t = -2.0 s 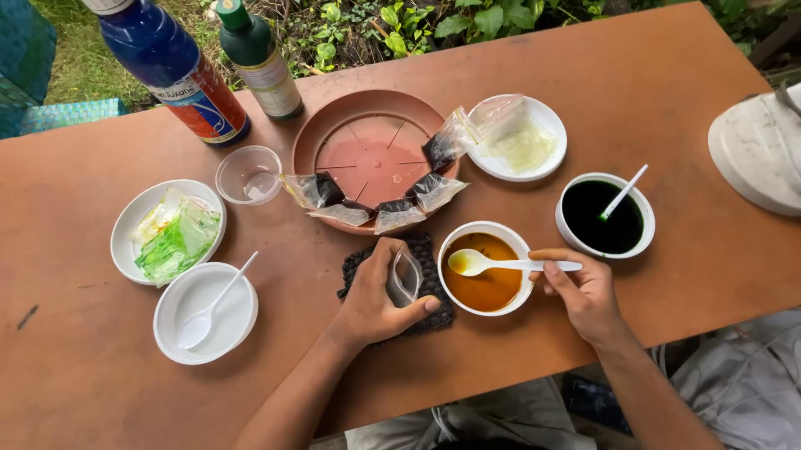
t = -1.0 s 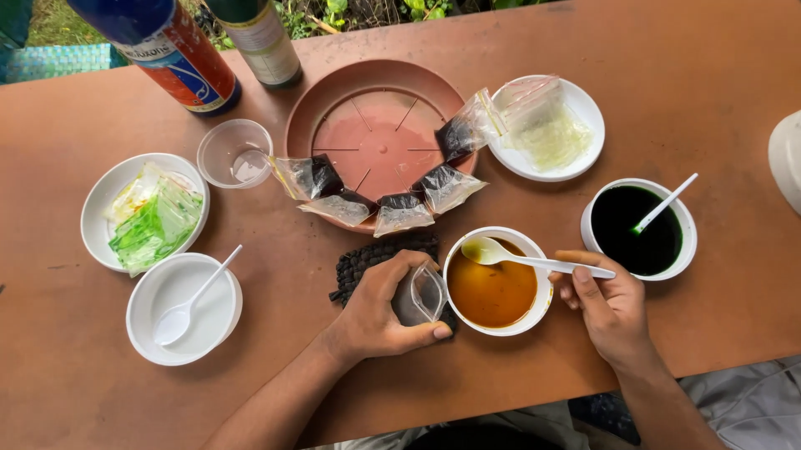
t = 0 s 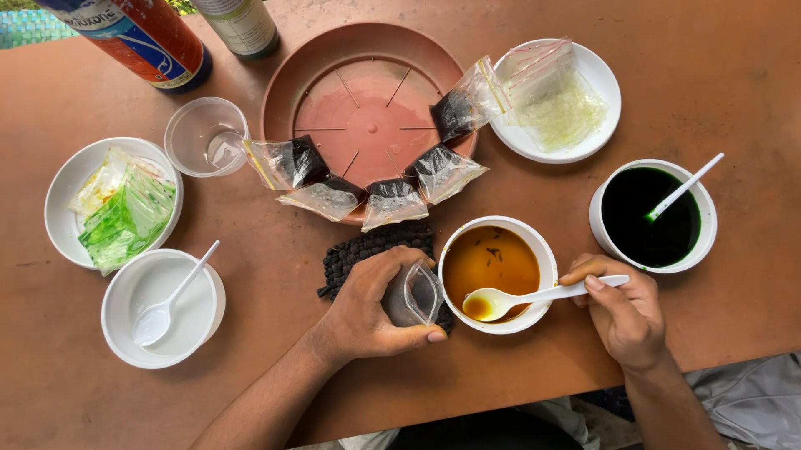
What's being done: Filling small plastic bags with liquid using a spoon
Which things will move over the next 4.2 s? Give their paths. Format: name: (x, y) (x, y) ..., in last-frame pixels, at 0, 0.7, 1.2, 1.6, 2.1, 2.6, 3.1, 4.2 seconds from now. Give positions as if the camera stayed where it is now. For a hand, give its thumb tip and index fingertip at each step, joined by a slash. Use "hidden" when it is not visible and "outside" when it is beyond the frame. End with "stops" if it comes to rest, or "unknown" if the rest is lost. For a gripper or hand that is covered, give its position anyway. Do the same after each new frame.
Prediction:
white plastic spoon stained yellow: (541, 296) (553, 276) (527, 286) (484, 339) (559, 274) (571, 278) (570, 282) (564, 290)
small clear zip bag: (414, 295) (416, 297) (417, 298) (420, 303) (419, 304) (446, 297) (453, 304) (452, 307)
left hand: (445, 340)/(426, 268) (455, 329)/(426, 279) (458, 334)/(423, 271) (457, 337)/(429, 276) (450, 337)/(421, 280) (485, 343)/(438, 259) (489, 342)/(452, 248) (491, 344)/(442, 274)
right hand: (592, 281)/(563, 284) (616, 265)/(589, 261) (589, 284)/(562, 274) (521, 368)/(493, 348) (616, 257)/(588, 259) (630, 256)/(596, 264) (630, 258)/(595, 270) (613, 259)/(583, 270)

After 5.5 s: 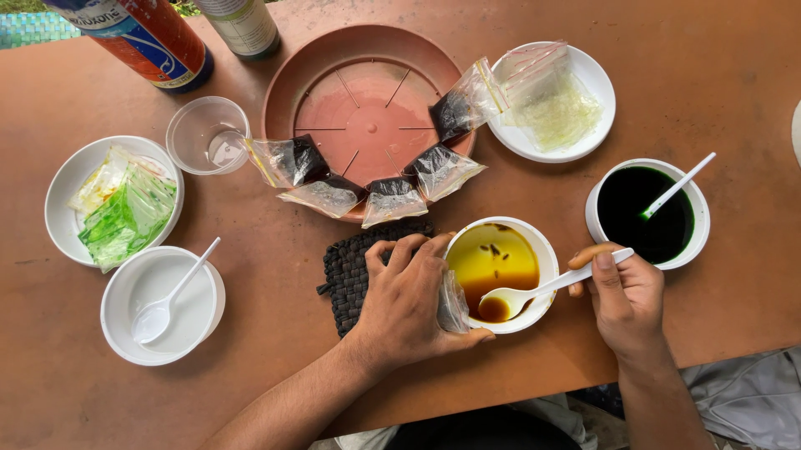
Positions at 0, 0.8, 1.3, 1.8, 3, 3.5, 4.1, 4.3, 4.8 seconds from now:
white plastic spoon stained yellow: (556, 284) (556, 273) (564, 259) (523, 274) (550, 276) (551, 285) stops
small clear zip bag: (453, 302) (424, 300) (425, 294) (424, 294) (457, 286) (458, 293) stops
left hand: (487, 338)/(449, 252) (465, 343)/(424, 273) (462, 339)/(417, 274) (465, 336)/(418, 270) (495, 350)/(451, 255) (494, 341)/(451, 258) (497, 339)/(451, 263) (497, 339)/(451, 262) (495, 341)/(454, 255)
right hand: (600, 251)/(570, 265) (608, 242)/(581, 252) (633, 224)/(601, 235) (584, 246)/(552, 252) (616, 255)/(580, 259) (609, 261)/(578, 269) (601, 262)/(571, 273) stops

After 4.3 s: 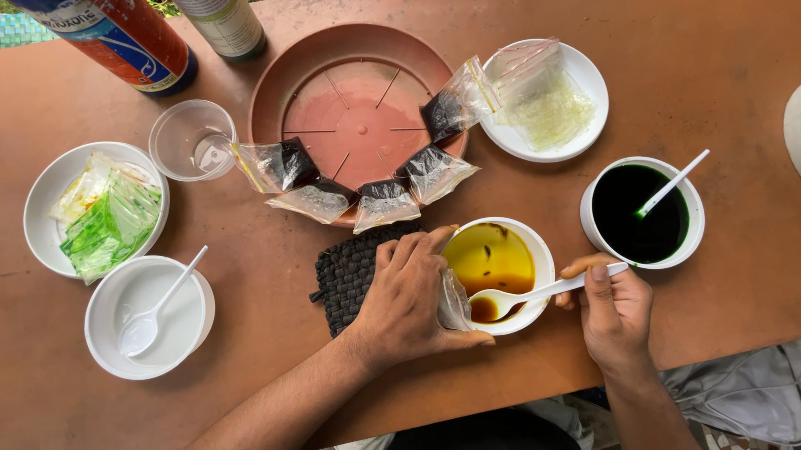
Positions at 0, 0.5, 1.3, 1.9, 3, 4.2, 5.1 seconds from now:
white plastic spoon stained yellow: (547, 291) (547, 291) (558, 270) (534, 283) (542, 264) (547, 275) (547, 275)
small clear zip bag: (453, 301) (453, 299) (433, 301) (435, 302) (448, 296) stops
left hand: (492, 344)/(445, 267) (490, 346)/(448, 260) (473, 342)/(431, 269) (479, 342)/(430, 270) (489, 354)/(440, 263) (489, 343)/(445, 270) (483, 332)/(449, 253)
right hand: (594, 264)/(565, 273) (595, 262)/(567, 273) (625, 240)/(598, 247) (597, 258)/(565, 264) (602, 240)/(572, 249) (597, 244)/(567, 257) (599, 238)/(573, 254)

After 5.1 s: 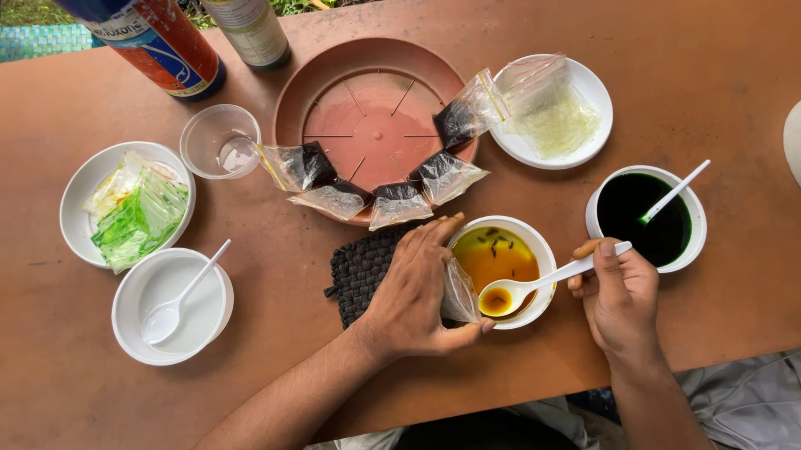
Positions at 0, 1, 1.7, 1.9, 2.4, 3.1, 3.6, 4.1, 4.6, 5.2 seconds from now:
white plastic spoon stained yellow: (553, 276) (561, 254) (517, 309) (577, 247) (556, 272) (560, 279) (558, 280) (567, 268) (559, 250) (530, 264)
left hand: (492, 324)/(460, 249) (485, 323)/(449, 270) (488, 328)/(445, 269) (488, 328)/(447, 255) (497, 339)/(458, 246) (498, 340)/(461, 254) (498, 340)/(459, 255) (492, 330)/(457, 258) (489, 321)/(452, 268) (489, 321)/(450, 267)
right hand: (604, 241)/(579, 256) (629, 205)/(596, 225) (549, 322)/(528, 303) (662, 213)/(625, 223) (610, 242)/(580, 255) (609, 245)/(578, 260) (602, 243)/(577, 258) (626, 225)/(599, 242) (618, 200)/(589, 225) (576, 230)/(547, 249)

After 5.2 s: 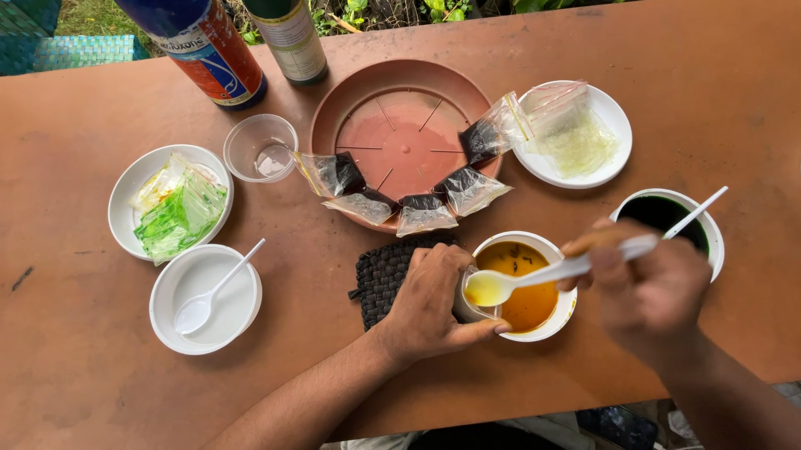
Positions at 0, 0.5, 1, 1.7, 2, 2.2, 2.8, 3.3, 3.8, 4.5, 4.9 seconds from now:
white plastic spoon stained yellow: (551, 273) (565, 267) (561, 272) (565, 279) (563, 280) (563, 279) (588, 255) (536, 329) (599, 261) (569, 280) (560, 284)
left hand: (508, 328)/(471, 274) (514, 345)/(476, 265) (520, 348)/(482, 262) (519, 348)/(486, 260) (518, 347)/(488, 249) (521, 350)/(482, 260) (505, 327)/(473, 272) (508, 330)/(473, 279) (515, 351)/(474, 268) (519, 352)/(480, 281) (519, 349)/(480, 282)
right hand: (597, 242)/(567, 260) (611, 223)/(586, 242) (603, 230)/(577, 252) (600, 233)/(575, 259) (591, 234)/(569, 263) (596, 227)/(575, 255) (659, 191)/(622, 224) (566, 354)/(548, 331) (686, 218)/(638, 236) (625, 239)/(582, 264) (606, 247)/(569, 271)

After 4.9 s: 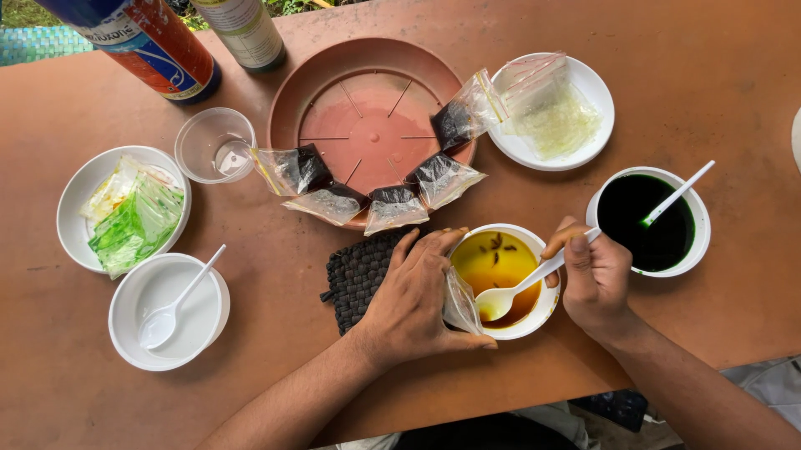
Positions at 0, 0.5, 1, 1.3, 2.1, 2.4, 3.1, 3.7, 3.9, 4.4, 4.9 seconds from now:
white plastic spoon stained yellow: (537, 275) (540, 269) (573, 235) (557, 231) (570, 239) (551, 253) (538, 271) (530, 274) (534, 268) (536, 260) (556, 239)
small clear zip bag: (459, 301) (454, 302) (443, 304) (442, 298) (445, 294) (459, 295) (459, 300) (459, 300) (458, 299) (449, 298) (444, 303)
left hand: (496, 345)/(452, 278) (494, 348)/(448, 276) (477, 331)/(448, 268) (474, 322)/(441, 273) (485, 332)/(442, 263) (497, 361)/(454, 242) (496, 349)/(454, 275) (499, 347)/(454, 275) (497, 347)/(453, 275) (489, 338)/(445, 276) (474, 332)/(445, 274)
right hand: (582, 235)/(547, 260) (589, 214)/(556, 243) (651, 168)/(611, 199) (635, 161)/(591, 192) (660, 183)/(612, 208) (596, 202)/(569, 224) (576, 225)/(547, 257) (564, 224)/(537, 254) (571, 215)/(545, 245) (573, 205)/(549, 233) (623, 162)/(587, 196)

